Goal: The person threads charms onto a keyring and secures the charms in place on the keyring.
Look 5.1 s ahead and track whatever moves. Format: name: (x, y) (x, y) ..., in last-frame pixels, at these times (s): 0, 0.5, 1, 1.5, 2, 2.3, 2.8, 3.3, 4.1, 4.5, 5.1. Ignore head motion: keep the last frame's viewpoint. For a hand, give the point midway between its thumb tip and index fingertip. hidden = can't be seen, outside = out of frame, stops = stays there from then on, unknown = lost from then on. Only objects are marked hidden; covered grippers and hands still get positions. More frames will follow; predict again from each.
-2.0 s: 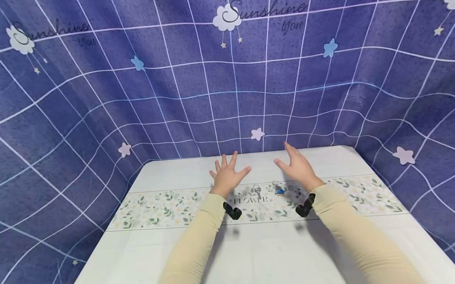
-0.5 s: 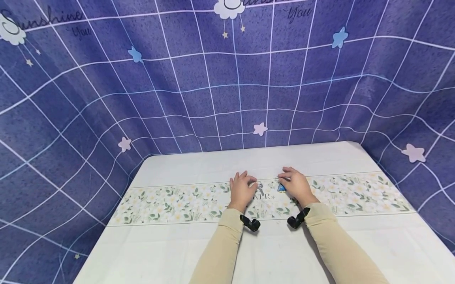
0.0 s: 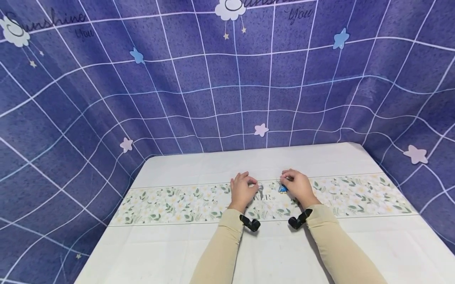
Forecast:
silver key with small ring: (260, 189) (259, 188) (257, 184) (259, 182) (258, 177) stops
keyring with blue charm: (282, 188) (281, 184) (279, 179) (276, 178) (274, 175) (272, 174) (271, 175) (270, 176) (268, 178) stops
left hand: (252, 185) (253, 183) (253, 179) (254, 176) (251, 173) (251, 171) (250, 167) (252, 165) (255, 167) stops
right hand: (277, 178) (274, 177) (276, 174) (273, 171) (269, 169) (267, 168) (265, 164) (263, 163) (260, 166) stops

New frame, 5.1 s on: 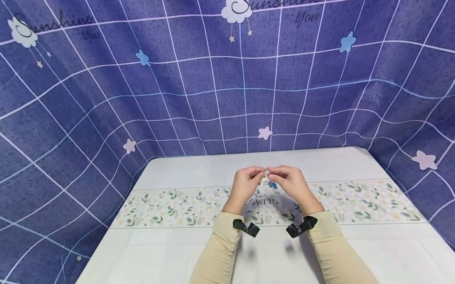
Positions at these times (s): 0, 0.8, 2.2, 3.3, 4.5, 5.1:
keyring with blue charm: (272, 183) (270, 185) (270, 178) stops

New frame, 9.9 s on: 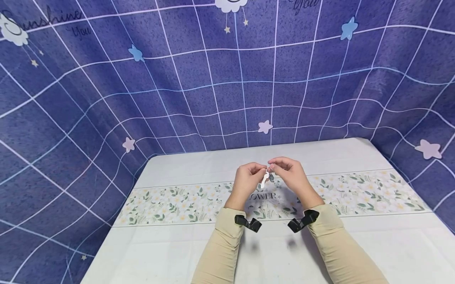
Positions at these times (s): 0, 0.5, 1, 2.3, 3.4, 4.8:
silver key with small ring: (266, 177) (264, 177) (265, 177) (264, 177) (260, 174) (257, 172)
left hand: (262, 169) (261, 168) (261, 169) (260, 168) (256, 165) (253, 163)
right hand: (265, 164) (266, 162) (264, 165) (263, 166) (263, 167) (263, 173)

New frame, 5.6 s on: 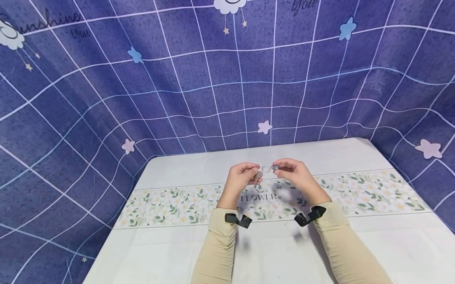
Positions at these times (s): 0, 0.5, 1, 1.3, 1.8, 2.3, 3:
keyring with blue charm: (274, 168) (278, 163) (281, 163) (284, 163) (285, 166) (282, 169) (278, 174)
right hand: (269, 168) (273, 163) (277, 162) (279, 163) (279, 166) (277, 168) (272, 173)

